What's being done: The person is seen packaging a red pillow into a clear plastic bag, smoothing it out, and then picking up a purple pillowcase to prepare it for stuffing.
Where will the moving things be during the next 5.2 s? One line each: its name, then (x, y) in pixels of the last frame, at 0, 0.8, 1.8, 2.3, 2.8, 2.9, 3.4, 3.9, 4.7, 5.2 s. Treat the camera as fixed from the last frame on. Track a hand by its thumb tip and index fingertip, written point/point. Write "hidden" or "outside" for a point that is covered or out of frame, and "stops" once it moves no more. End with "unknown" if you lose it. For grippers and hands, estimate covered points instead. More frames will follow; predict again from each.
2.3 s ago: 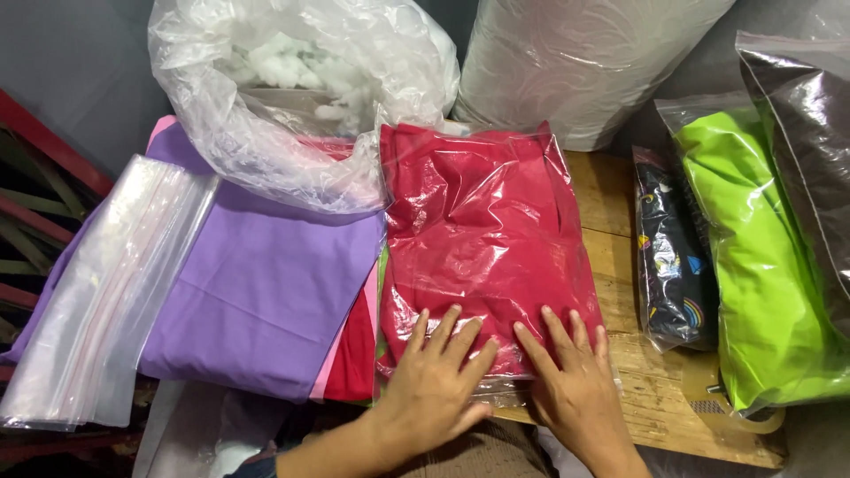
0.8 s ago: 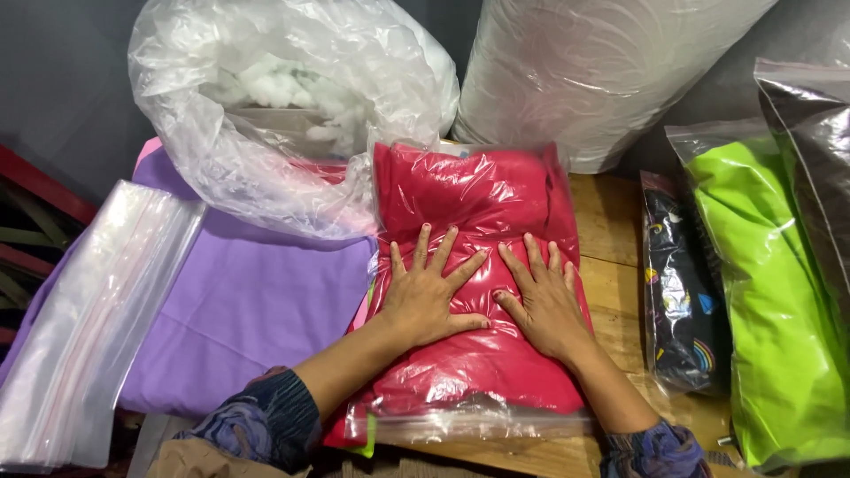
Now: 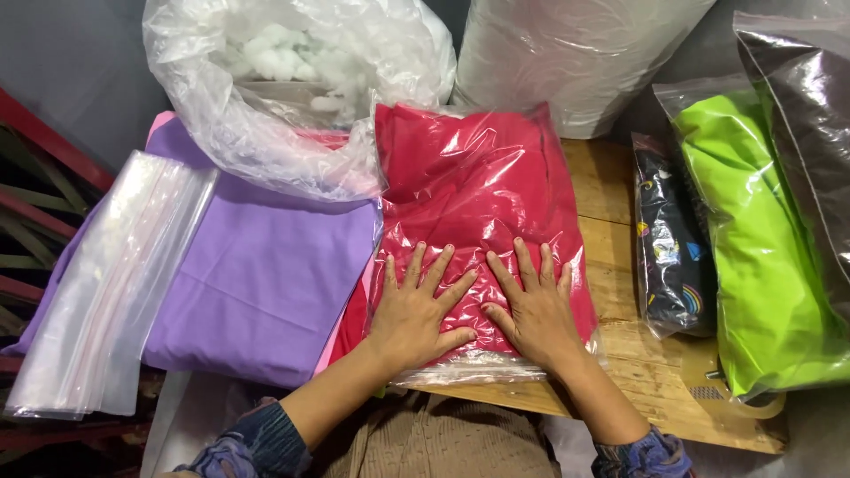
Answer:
red pillow in clear zip bag: (481, 239) (487, 236) (505, 197) (589, 124) (582, 133) (495, 218) (470, 236) (480, 243) (502, 178) (598, 81)
left hand: (476, 337)/(476, 273) (416, 398)/(425, 359) (484, 323)/(476, 264) (439, 224)/(460, 153) (388, 52)/(408, 53) (349, 158)/(377, 157) (493, 182)/(477, 138) (480, 193)/(465, 159) (388, 134)/(371, 123) (402, 67)/(314, 69)
right hand: (482, 306)/(487, 256) (471, 342)/(469, 291) (580, 290)/(566, 253) (775, 24)/(789, 101) unknown

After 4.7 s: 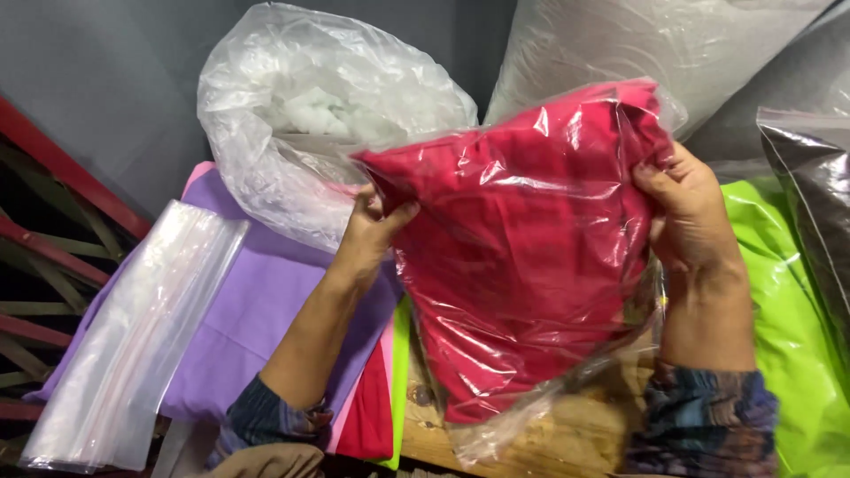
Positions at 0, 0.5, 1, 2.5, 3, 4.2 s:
red pillow in clear zip bag: (525, 252) (635, 220) (589, 255) (501, 271) (497, 273) (496, 282)
left hand: (414, 203)/(397, 188) (446, 190)/(366, 195) (426, 102)/outside (482, 410)/(494, 331) (463, 465)/(472, 391) (419, 425)/(419, 433)

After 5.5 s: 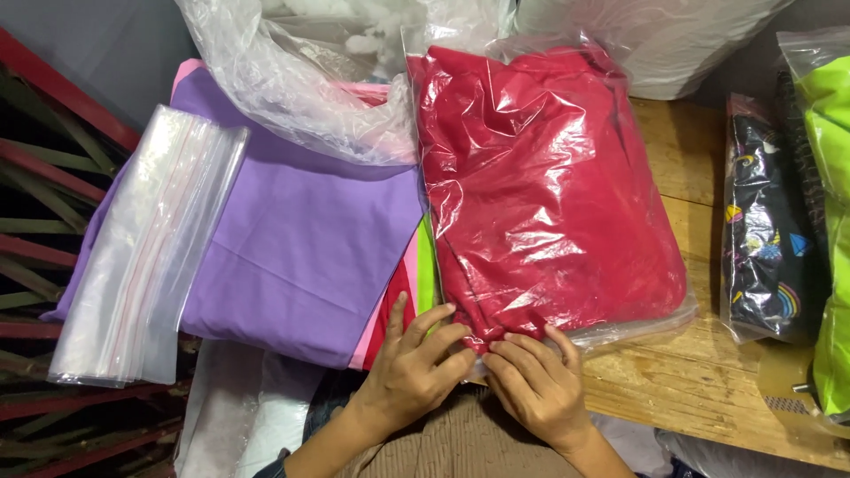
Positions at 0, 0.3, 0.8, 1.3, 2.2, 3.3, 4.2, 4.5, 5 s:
left hand: (472, 353)/(464, 360) (491, 357)/(486, 361) (490, 366)/(481, 368) (484, 362)/(475, 365) (489, 362)/(486, 368) (497, 361)/(486, 370) (480, 357)/(475, 369) (479, 354)/(474, 366) (473, 352)/(469, 364)
right hand: (485, 364)/(488, 358) (503, 366)/(507, 361) (500, 366)/(503, 362) (510, 362)/(513, 356) (517, 363)/(513, 358) (514, 368)/(518, 365) (508, 360)/(510, 358) (506, 360)/(507, 360) (512, 355)/(512, 354)

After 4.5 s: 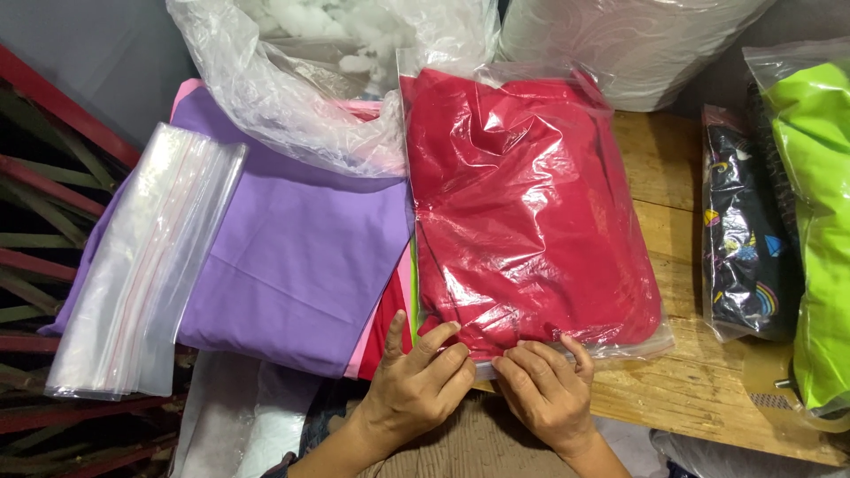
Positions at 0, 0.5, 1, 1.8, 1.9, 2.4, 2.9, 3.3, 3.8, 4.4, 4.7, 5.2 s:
left hand: (469, 357)/(466, 370) (464, 355)/(460, 368) (472, 350)/(464, 372) (464, 348)/(458, 372) (465, 350)/(458, 373) (465, 353)/(459, 375) (461, 356)/(459, 377) (469, 366)/(462, 379) (473, 367)/(465, 378) (471, 377)/(459, 384) (472, 375)/(462, 388) (466, 379)/(465, 386)
right hand: (496, 363)/(498, 363) (502, 358)/(503, 357) (507, 354)/(505, 355) (496, 360)/(500, 361) (497, 362)/(499, 362) (492, 360)/(493, 360) (493, 365)/(496, 364) (493, 368)/(495, 368) (491, 370)/(492, 373) (492, 374)/(494, 374) (486, 376)/(488, 379) (479, 378)/(486, 375)

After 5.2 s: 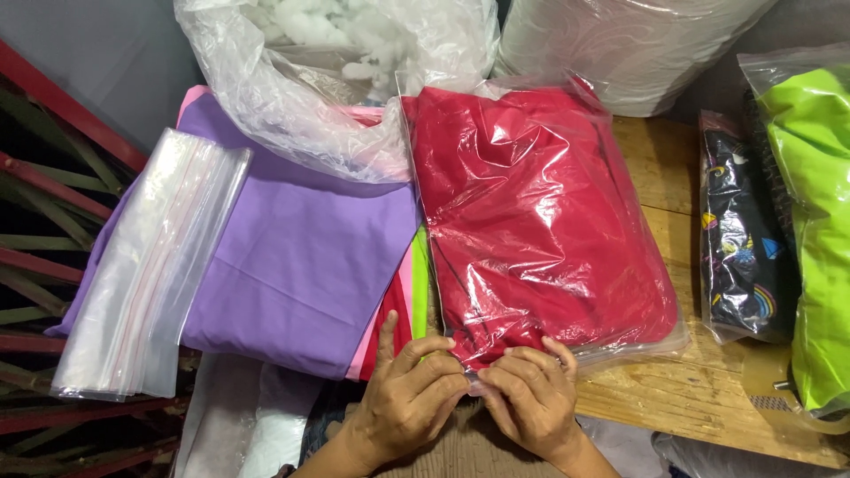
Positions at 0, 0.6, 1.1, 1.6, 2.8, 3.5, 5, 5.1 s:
red pillow in clear zip bag: (534, 224) (527, 222) (523, 221) (521, 220) (514, 222) stops
left hand: (465, 380)/(464, 387) (450, 369)/(438, 361) (469, 358)/(463, 376) (480, 356)/(472, 374) (500, 352)/(495, 371) (489, 348)/(486, 372) (515, 352)/(506, 368) (516, 352)/(506, 368)
right hand: (479, 380)/(485, 376) (511, 361)/(513, 357) (502, 362)/(502, 360) (510, 362)/(509, 358) (522, 366)/(525, 362) (529, 367)/(534, 369) stops

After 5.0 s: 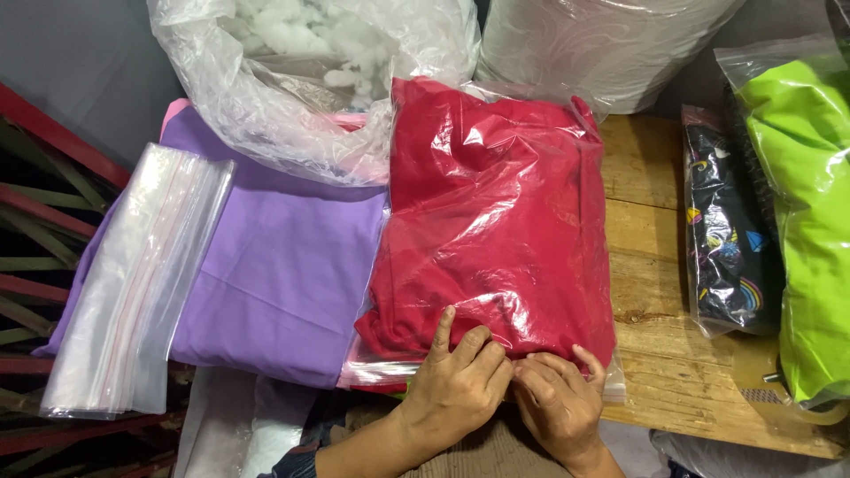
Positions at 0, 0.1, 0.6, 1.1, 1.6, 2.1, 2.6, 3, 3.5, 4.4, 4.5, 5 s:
red pillow in clear zip bag: (495, 230) (496, 229) (496, 232) (495, 233) (494, 235) (486, 238) (485, 240) (482, 238) stops
left hand: (503, 355)/(495, 371) (504, 355)/(496, 371) (508, 358)/(500, 373) (492, 354)/(493, 371) (506, 351)/(503, 374) (514, 358)/(505, 376) (511, 359)/(506, 377) (527, 362)/(515, 377) (538, 365)/(524, 380) (551, 369)/(538, 381) (548, 366)/(534, 381) (548, 373)/(533, 387)
right hand: (517, 371)/(518, 372) (515, 372)/(520, 370) (518, 374)/(525, 372) (535, 373)/(545, 371) (538, 372)/(545, 372) (530, 378)/(537, 377) (539, 383)/(546, 384) (540, 383)/(542, 383) (551, 384)/(557, 393) (558, 392)/(568, 397) (564, 393)/(572, 400) (569, 391)/(578, 397)

